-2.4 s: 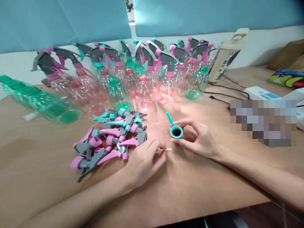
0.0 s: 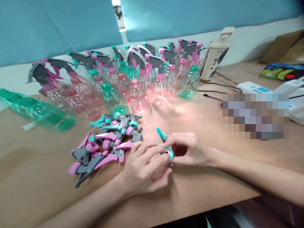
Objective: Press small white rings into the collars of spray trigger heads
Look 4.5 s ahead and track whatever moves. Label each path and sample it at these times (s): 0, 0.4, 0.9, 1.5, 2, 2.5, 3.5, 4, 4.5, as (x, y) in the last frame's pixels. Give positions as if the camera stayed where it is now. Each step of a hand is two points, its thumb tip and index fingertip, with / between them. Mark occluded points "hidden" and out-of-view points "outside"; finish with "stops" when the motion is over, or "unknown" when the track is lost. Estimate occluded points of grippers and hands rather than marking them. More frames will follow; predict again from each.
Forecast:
teal and gray spray trigger head: (167, 149) (166, 148) (166, 148) (167, 148) (166, 148) (166, 148) (166, 147) (166, 148) (169, 134)
small white ring: (169, 154) (167, 152) (166, 152) (167, 153) (166, 153) (166, 153) (166, 151) (166, 153) (169, 139)
left hand: (167, 166)/(171, 159) (166, 167)/(168, 158) (168, 165)/(167, 156) (167, 164)/(168, 153) (165, 164)/(168, 156) (166, 164)/(169, 155) (166, 162)/(166, 150) (165, 162)/(166, 153) (161, 157)/(166, 153)
right hand: (169, 161)/(163, 149) (167, 160)/(163, 149) (167, 159)/(163, 148) (167, 160)/(164, 150) (168, 158)/(163, 149) (168, 159)/(164, 150) (168, 157)/(162, 147) (168, 158)/(162, 148) (173, 144)/(164, 135)

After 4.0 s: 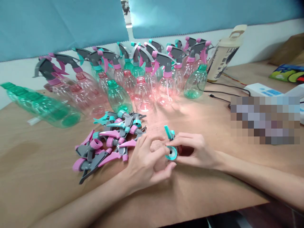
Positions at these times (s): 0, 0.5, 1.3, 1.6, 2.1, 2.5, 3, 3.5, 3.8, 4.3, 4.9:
teal and gray spray trigger head: (171, 148) (175, 134) (198, 112) stops
teal and gray spray trigger head: (125, 124) (125, 124) (125, 124) (125, 124) (129, 123) (128, 125) (162, 157) (166, 148) (176, 159) (170, 151) (164, 144)
small white ring: (171, 153) (174, 139) (193, 120) (198, 114) stops
small white ring: hidden hidden hidden hidden hidden hidden (160, 144) (166, 147) (173, 161) (169, 154) (165, 150)
left hand: (170, 162)/(171, 153) (166, 157)/(171, 153) (129, 186)/(134, 185) (124, 194)/(127, 197) (126, 202)/(128, 202) (116, 191)/(122, 191) (129, 173)/(134, 171) (159, 152)/(162, 147) (159, 152)/(165, 153) (156, 143)/(161, 142) (153, 151)/(158, 152)
right hand: (173, 158)/(167, 148) (178, 145)/(169, 135) (175, 132)/(172, 126) (133, 131)/(133, 127) (118, 121)/(129, 120) (120, 118)/(130, 119) (160, 151)/(163, 148) (172, 149)/(165, 143) (175, 164)/(173, 158) (167, 162)/(167, 154) (160, 155)/(157, 145)

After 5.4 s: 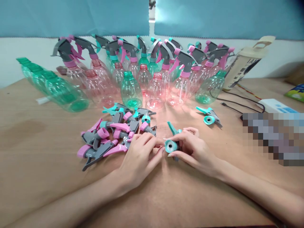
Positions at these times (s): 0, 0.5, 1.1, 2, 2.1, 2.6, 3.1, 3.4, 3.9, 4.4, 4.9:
teal and gray spray trigger head: (173, 143) (173, 145) (173, 145) (172, 144) (171, 145) (171, 147) (171, 145) (171, 147) (170, 147) stops
small white ring: (171, 146) (172, 148) (172, 149) (172, 147) (172, 148) (171, 152) (172, 149) (172, 152) (170, 152) (168, 152) hidden
left hand: (161, 148)/(165, 148) (163, 149)/(167, 148) (166, 155)/(175, 151) (162, 147)/(171, 146) (163, 149)/(172, 147) (165, 154)/(173, 153) (164, 152)/(173, 148) (165, 153)/(174, 153) (164, 150)/(170, 149) (163, 153)/(171, 149) (165, 155)/(169, 152)
right hand: (171, 153)/(170, 143) (172, 153)/(168, 143) (172, 153)/(166, 144) (173, 152)/(166, 142) (173, 152)/(166, 142) (172, 155)/(164, 146) (172, 153)/(165, 143) (172, 154)/(165, 146) (170, 155)/(164, 147) (170, 156)/(163, 148) (170, 157)/(164, 152)

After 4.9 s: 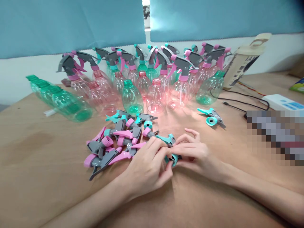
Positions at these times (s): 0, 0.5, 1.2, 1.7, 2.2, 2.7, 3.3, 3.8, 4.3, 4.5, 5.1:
small white ring: hidden hidden (171, 153) (170, 151) (166, 146) hidden hidden (159, 147) (173, 159) (174, 161) (176, 155)
left hand: (169, 160)/(173, 157) (166, 156)/(171, 160) (165, 155)/(173, 154) (164, 152)/(172, 152) (161, 151)/(167, 146) (153, 146)/(162, 145) (166, 147)/(172, 145) (164, 147)/(166, 136) (172, 159)/(170, 155) (170, 159)/(175, 155) (177, 173)/(183, 163)
right hand: (175, 163)/(169, 157) (175, 158)/(167, 148) (176, 157)/(167, 145) (177, 158)/(167, 146) (176, 160)/(168, 148) (175, 159)/(168, 150) (175, 159)/(170, 150) (176, 160)/(169, 149) (174, 167)/(166, 154) (174, 167)/(166, 153) (178, 161)/(170, 149)

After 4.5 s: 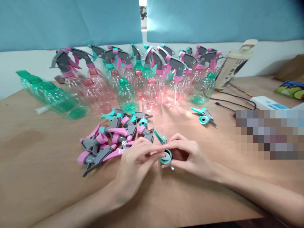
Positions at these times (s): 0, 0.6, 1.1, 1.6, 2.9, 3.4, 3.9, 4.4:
left hand: (163, 155)/(167, 151) (168, 168)/(174, 158) (168, 171)/(172, 160) (165, 159)/(165, 151) (165, 159)/(165, 157) (165, 161)/(170, 157) (165, 160)/(172, 155) (165, 159)/(166, 152)
right hand: (166, 163)/(159, 150) (171, 157)/(163, 146) (170, 158)/(164, 147) stops

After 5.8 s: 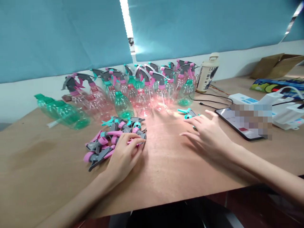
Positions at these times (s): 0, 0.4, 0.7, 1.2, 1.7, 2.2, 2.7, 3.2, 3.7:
pink and gray spray trigger head: (142, 135) (141, 139) (142, 140) (156, 141) (164, 150) (165, 151) (164, 153) stops
left hand: (140, 145)/(145, 143) (119, 154)/(122, 149) (118, 159)/(124, 155) (142, 145)/(141, 139) (153, 154)/(153, 144) (155, 155)/(157, 141) (155, 152)/(158, 143) (154, 150)/(156, 142) (152, 149)/(153, 148)
right hand: (182, 134)/(183, 125) (134, 133)/(141, 135) (132, 139)/(140, 137) (151, 142)/(150, 137) (156, 150)/(156, 141) (156, 150)/(155, 141) (157, 151)/(155, 144) (156, 149)/(153, 142) (156, 153)/(151, 143)

